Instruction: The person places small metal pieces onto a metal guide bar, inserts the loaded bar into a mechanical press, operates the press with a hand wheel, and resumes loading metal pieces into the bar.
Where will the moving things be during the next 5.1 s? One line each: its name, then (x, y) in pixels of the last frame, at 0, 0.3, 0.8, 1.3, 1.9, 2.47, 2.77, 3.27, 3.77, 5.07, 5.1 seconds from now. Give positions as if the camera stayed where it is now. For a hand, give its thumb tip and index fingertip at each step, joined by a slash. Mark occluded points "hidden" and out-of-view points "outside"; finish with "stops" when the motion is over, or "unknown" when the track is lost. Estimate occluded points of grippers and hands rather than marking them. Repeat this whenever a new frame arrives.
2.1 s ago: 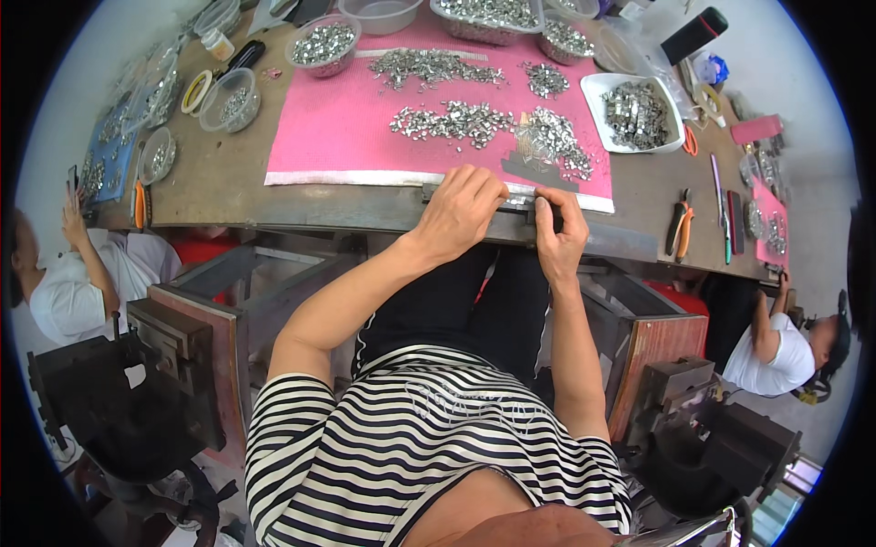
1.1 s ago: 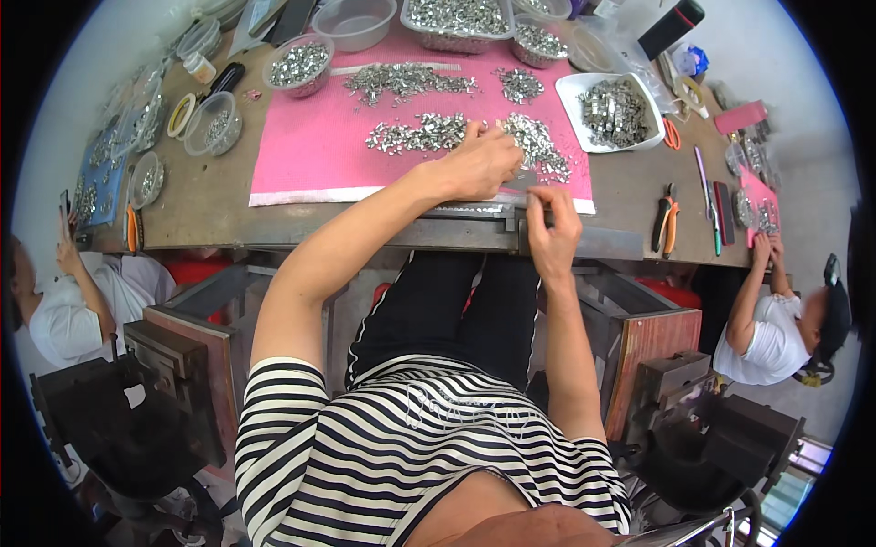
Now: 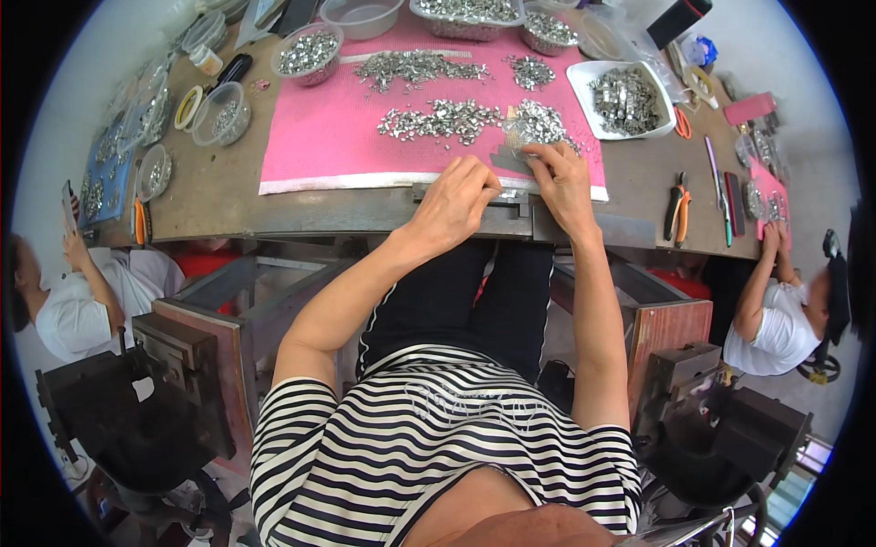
dark metal guide bar: (495, 201) (495, 201) (495, 201) (502, 201) (492, 197) (491, 198) (493, 198) (493, 198) (491, 199) (466, 197) (466, 197)
left hand: (491, 189)/(490, 185) (492, 190)/(488, 186) (493, 190)/(487, 186) (493, 199)/(492, 192) (486, 203)/(494, 183) (488, 204)/(494, 185) (489, 205)/(494, 185) (489, 205)/(494, 181) (487, 206)/(494, 181) (419, 75)/(417, 61) (418, 74)/(417, 61)
right hand: (533, 160)/(528, 150) (526, 156)/(521, 147) (513, 152)/(512, 146) (515, 154)/(518, 150) (517, 192)/(521, 188) (518, 195)/(518, 189) (533, 161)/(524, 154) (525, 175)/(528, 171) (512, 192)/(516, 189) (434, 76)/(431, 67) (434, 74)/(432, 67)

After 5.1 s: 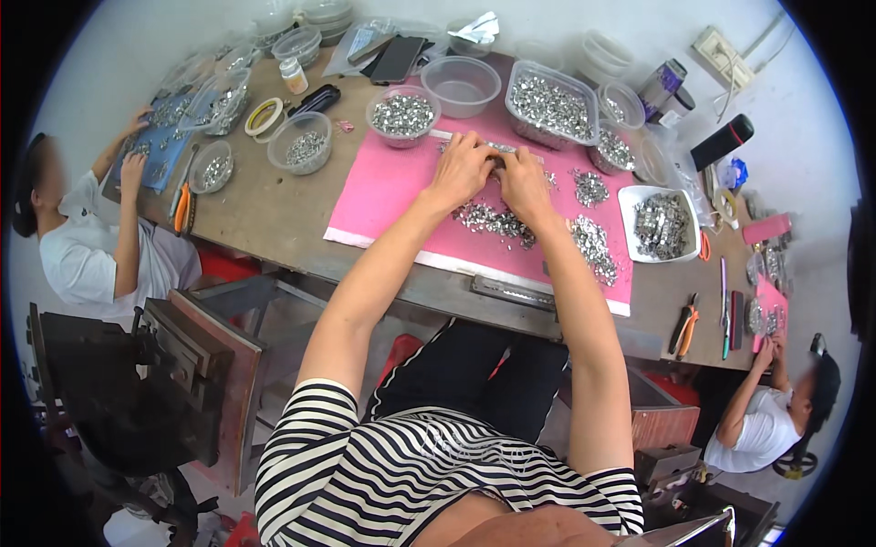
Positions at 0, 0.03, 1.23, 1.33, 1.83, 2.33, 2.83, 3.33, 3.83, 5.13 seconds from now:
dark metal guide bar: (515, 294) (515, 294) (515, 294) (515, 294) (495, 287) (492, 287) (518, 294) (518, 294) (500, 290) (507, 290)
left hand: (491, 165)/(492, 150) (490, 164)/(492, 150) (495, 250)/(493, 246) (501, 253)/(496, 249) (492, 252)/(486, 249) (492, 253)/(490, 251) (497, 279)/(496, 274) (506, 289)/(503, 285) (509, 253)/(508, 245) (505, 252)/(501, 245)
right hand: (503, 168)/(503, 159) (504, 167)/(504, 159) (547, 259)/(547, 252) (547, 259)/(548, 254) (523, 290)/(528, 286) (517, 290)/(521, 286) (540, 257)/(542, 253) (538, 261)/(542, 257) (527, 287)/(532, 284) (533, 264)/(537, 260)

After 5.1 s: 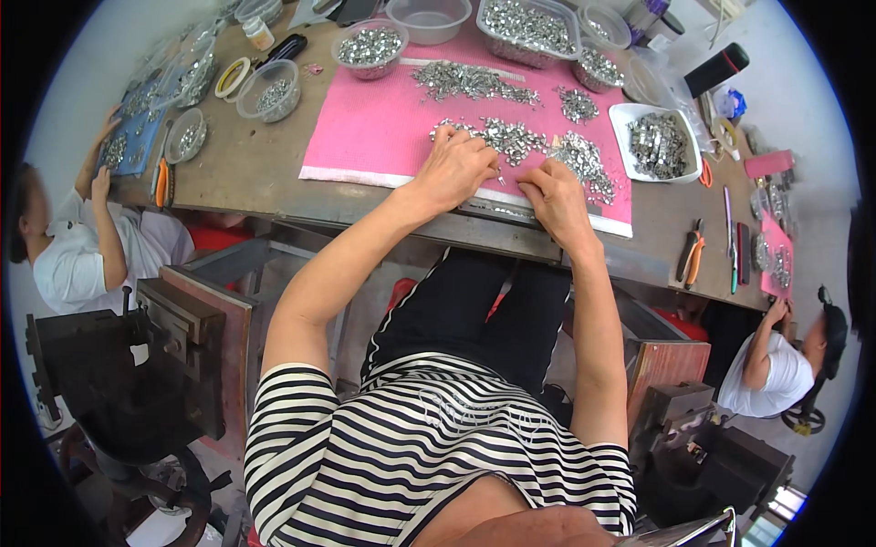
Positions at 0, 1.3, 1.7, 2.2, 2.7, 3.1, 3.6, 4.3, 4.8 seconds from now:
dark metal guide bar: (498, 213) (520, 217) (497, 211) (497, 211) (497, 211) (513, 214) (532, 218) (505, 213) (674, 382)
left hand: (492, 173)/(487, 167) (508, 214)/(507, 205) (495, 166)/(497, 161) (489, 173)/(486, 167) (489, 171)/(489, 167) (509, 200)/(507, 195) (518, 216)/(518, 210) (467, 214)/(465, 189) (672, 342)/(691, 332)
right hand: (524, 184)/(528, 180) (516, 179)/(518, 174) (507, 179)/(515, 176) (516, 179)/(521, 174) (536, 213)/(540, 210) (539, 212)/(540, 204) (566, 209)/(564, 202) (547, 247)/(557, 214) (653, 417)/(675, 415)

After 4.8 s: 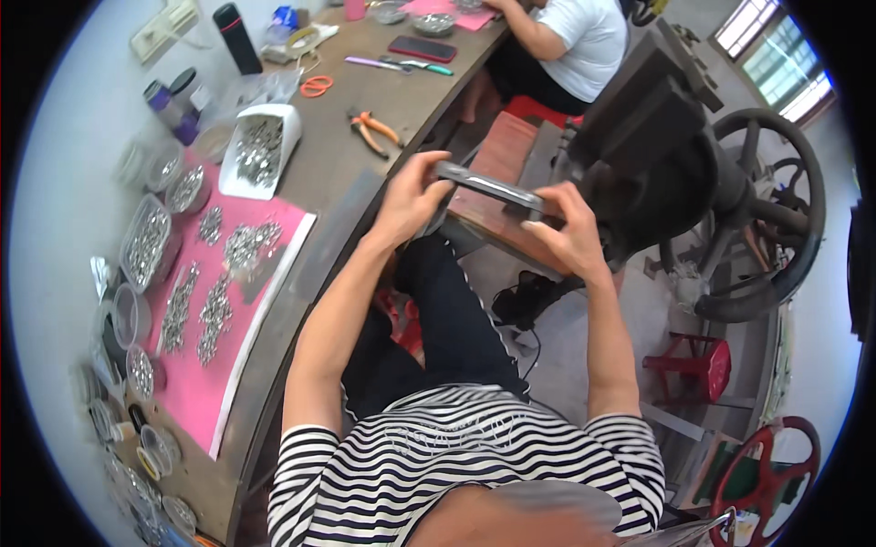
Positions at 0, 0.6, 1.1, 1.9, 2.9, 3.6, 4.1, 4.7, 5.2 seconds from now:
dark metal guide bar: (493, 190) (555, 188) (551, 188) (568, 175) (555, 176) (550, 183) (345, 262) (282, 310) (277, 320)
flat metal cover strip: hidden hidden hidden hidden hidden hidden hidden (272, 318) (245, 403)
black press hand wheel: (746, 212) (746, 212) (749, 214) (747, 216) (745, 218) (723, 199) stops
left hand: (444, 185)/(442, 156) (548, 156)/(563, 140) (555, 233)/(547, 168) (566, 222)/(559, 161) (540, 159)/(543, 135) (540, 187)/(540, 169) (337, 285)/(318, 276) (270, 334)/(258, 324) (245, 409)/(235, 398)
right hand: (525, 226)/(533, 197) (530, 222)/(555, 222) (717, 297)/(726, 305) (805, 245)/(801, 252) (807, 245)/(817, 244) (784, 227)/(804, 209) (380, 236)/(364, 218) (299, 302)/(273, 277) (294, 302)/(274, 279)

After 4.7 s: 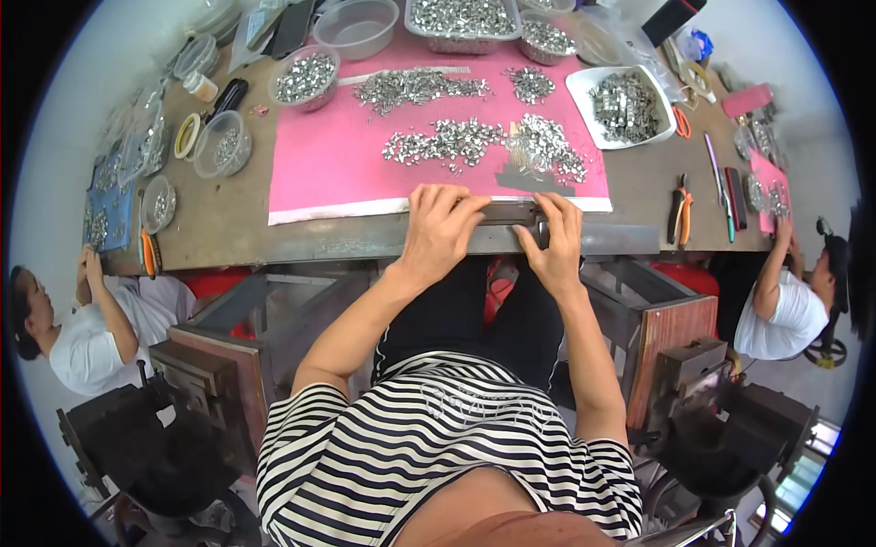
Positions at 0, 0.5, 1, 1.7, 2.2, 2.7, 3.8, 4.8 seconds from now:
dark metal guide bar: (500, 212) (479, 206) (479, 206) (447, 208) (447, 208) (447, 208) (499, 209) (494, 210)
flat metal cover strip: (490, 209) (372, 223) (372, 214) stops
left hand: (476, 217)/(481, 200) (372, 232)/(372, 210) (466, 224)/(456, 192) (494, 208)/(492, 188) (552, 176)/(552, 171) (550, 177)/(549, 171) (496, 206)/(495, 197) (474, 200)/(479, 193)
right hand: (518, 227)/(538, 193) (514, 221)/(534, 194) (527, 205)/(528, 193) (589, 180)/(587, 174) (573, 190)/(571, 184) (573, 189)/(570, 181) (515, 208)/(518, 202) (569, 176)/(572, 174)

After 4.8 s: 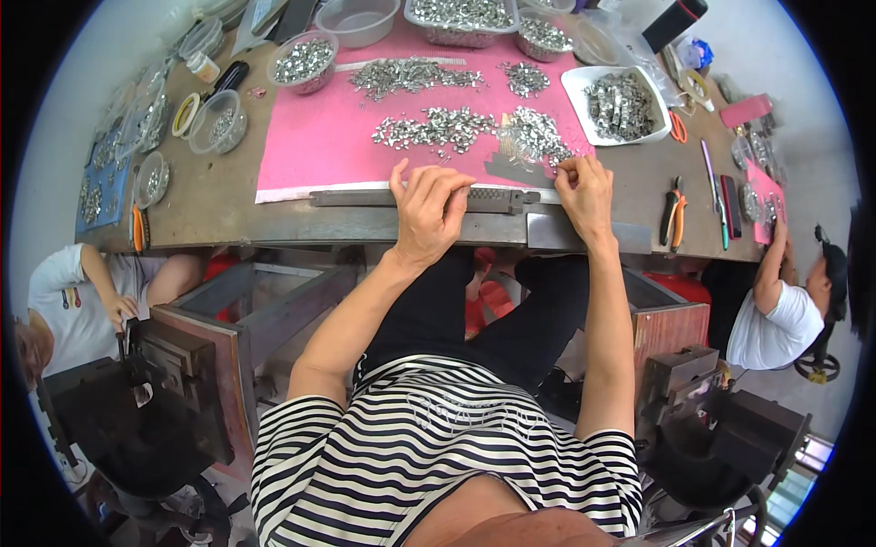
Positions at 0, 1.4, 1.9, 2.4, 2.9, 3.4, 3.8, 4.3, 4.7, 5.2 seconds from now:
left hand: (462, 189)/(467, 181) (461, 190)/(467, 182) (464, 189)/(470, 183) (469, 188)/(475, 180) (487, 197)/(481, 177) (476, 192)/(481, 179) (472, 201)/(484, 208) (479, 219)/(480, 227) (470, 238)/(471, 245) (446, 227)/(442, 213)
right hand: (561, 172)/(563, 170) (561, 184)/(563, 180) (498, 201)/(497, 193) (496, 208)/(493, 197) (559, 126)/(556, 119) (563, 128)/(564, 125) (499, 220)/(506, 212) (502, 236)/(511, 228) (492, 253)/(502, 247) (513, 213)/(516, 208)

